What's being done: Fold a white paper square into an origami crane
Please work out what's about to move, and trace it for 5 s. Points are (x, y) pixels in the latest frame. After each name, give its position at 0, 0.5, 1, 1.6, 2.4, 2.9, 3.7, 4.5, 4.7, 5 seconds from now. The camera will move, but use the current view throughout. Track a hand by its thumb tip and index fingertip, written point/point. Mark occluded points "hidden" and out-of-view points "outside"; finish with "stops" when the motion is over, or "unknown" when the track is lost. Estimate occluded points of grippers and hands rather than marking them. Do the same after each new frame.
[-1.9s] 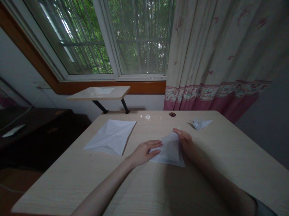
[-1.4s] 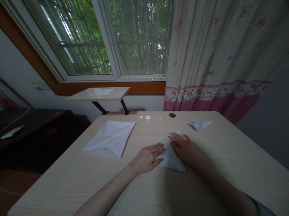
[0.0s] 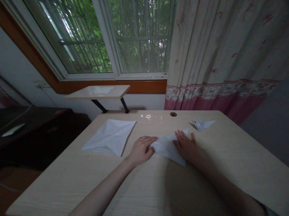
left hand: (153, 148)/(159, 139) (146, 143)/(153, 140) (146, 143)/(153, 136) (164, 155)/(164, 145) (164, 156)/(164, 145) (163, 155)/(164, 145) (161, 155)/(161, 145) (158, 149)/(160, 147) (157, 148)/(160, 145) (154, 145)/(157, 142)
right hand: (175, 141)/(174, 134) (176, 140)/(176, 133) (176, 140)/(176, 133) (173, 145)/(168, 138) (170, 149)/(167, 138) (172, 143)/(170, 136) (175, 140)/(177, 132) (178, 136)/(175, 131) (182, 135)/(177, 128) (184, 135)/(181, 125)

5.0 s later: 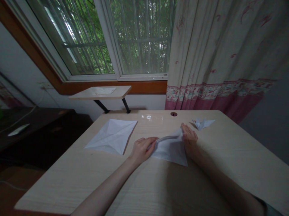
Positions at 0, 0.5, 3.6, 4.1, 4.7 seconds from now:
white origami paper square: (170, 148) (166, 142) (168, 142) stops
left hand: (155, 143)/(157, 141) (150, 138)/(151, 131) (164, 157)/(168, 142) (164, 156)/(168, 143) (164, 154)/(167, 145)
right hand: (185, 134)/(181, 124) (177, 136)/(179, 126) (183, 137)/(179, 128) (180, 136)/(182, 126) (174, 144)/(168, 139)

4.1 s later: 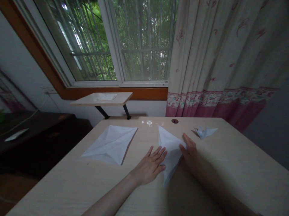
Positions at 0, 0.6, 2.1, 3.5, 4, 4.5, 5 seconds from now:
white origami paper square: (171, 151) (169, 152) (160, 141) (155, 140) (154, 140) (160, 142) (163, 140)
left hand: (165, 168)/(169, 153) (165, 165)/(168, 155) (153, 152)/(153, 149) (157, 155)/(159, 150) (159, 159)/(162, 152) (150, 147)/(152, 139) (146, 142)/(147, 138)
right hand: (181, 145)/(184, 135) (176, 154)/(169, 148) (171, 164)/(171, 163) (180, 148)/(179, 150) (172, 159)/(164, 153) (176, 155)/(171, 152) (178, 152)/(175, 145)

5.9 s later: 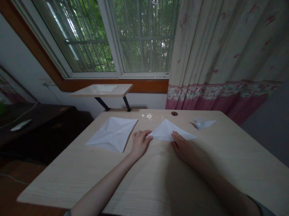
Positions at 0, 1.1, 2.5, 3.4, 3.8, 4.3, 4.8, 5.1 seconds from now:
left hand: (151, 136)/(152, 133) (162, 150)/(165, 141) (156, 143)/(157, 135) (158, 145)/(160, 137) (152, 141)/(153, 131) (149, 140)/(152, 129) (148, 134)/(149, 129) (145, 132)/(151, 133)
right hand: (174, 143)/(171, 134) (173, 144)/(167, 137) (174, 141)/(175, 132) (173, 142)/(172, 135) (175, 140)/(175, 133) (176, 138)/(178, 128) (184, 134)/(178, 131) (187, 134)/(180, 133)

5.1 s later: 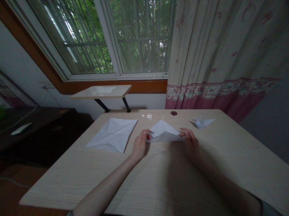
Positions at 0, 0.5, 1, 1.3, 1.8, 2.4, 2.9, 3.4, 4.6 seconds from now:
white origami paper square: (164, 133) (165, 145) (163, 139) (162, 138) (161, 134) (161, 132) (161, 130) (162, 130) (160, 135)
left hand: (145, 132)/(151, 133) (156, 140)/(157, 143) (162, 151)/(160, 137) (159, 146)/(159, 137) (152, 140)/(155, 137) (162, 149)/(159, 147) (158, 143)/(158, 145) (159, 145)/(159, 148) (158, 146)/(159, 136)
right hand: (187, 133)/(180, 132) (175, 137)/(171, 141) (173, 143)/(168, 138) (174, 143)/(166, 139) (171, 147)/(166, 141) (171, 146)/(167, 142) (175, 138)/(175, 134) (176, 134)/(181, 128) (173, 143)/(167, 135)

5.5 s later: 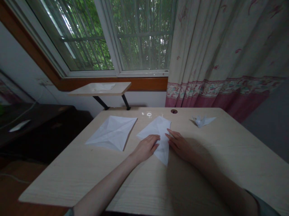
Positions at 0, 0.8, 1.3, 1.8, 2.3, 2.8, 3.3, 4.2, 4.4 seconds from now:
left hand: (158, 145)/(162, 140) (162, 149)/(165, 142) stops
right hand: (170, 142)/(164, 136) (172, 141)/(166, 136) (172, 141)/(167, 135) (175, 139)/(170, 136) (176, 139)/(174, 141) (176, 139)/(174, 141) (176, 139)/(174, 142) (172, 144)/(172, 146) (172, 146)/(172, 148)

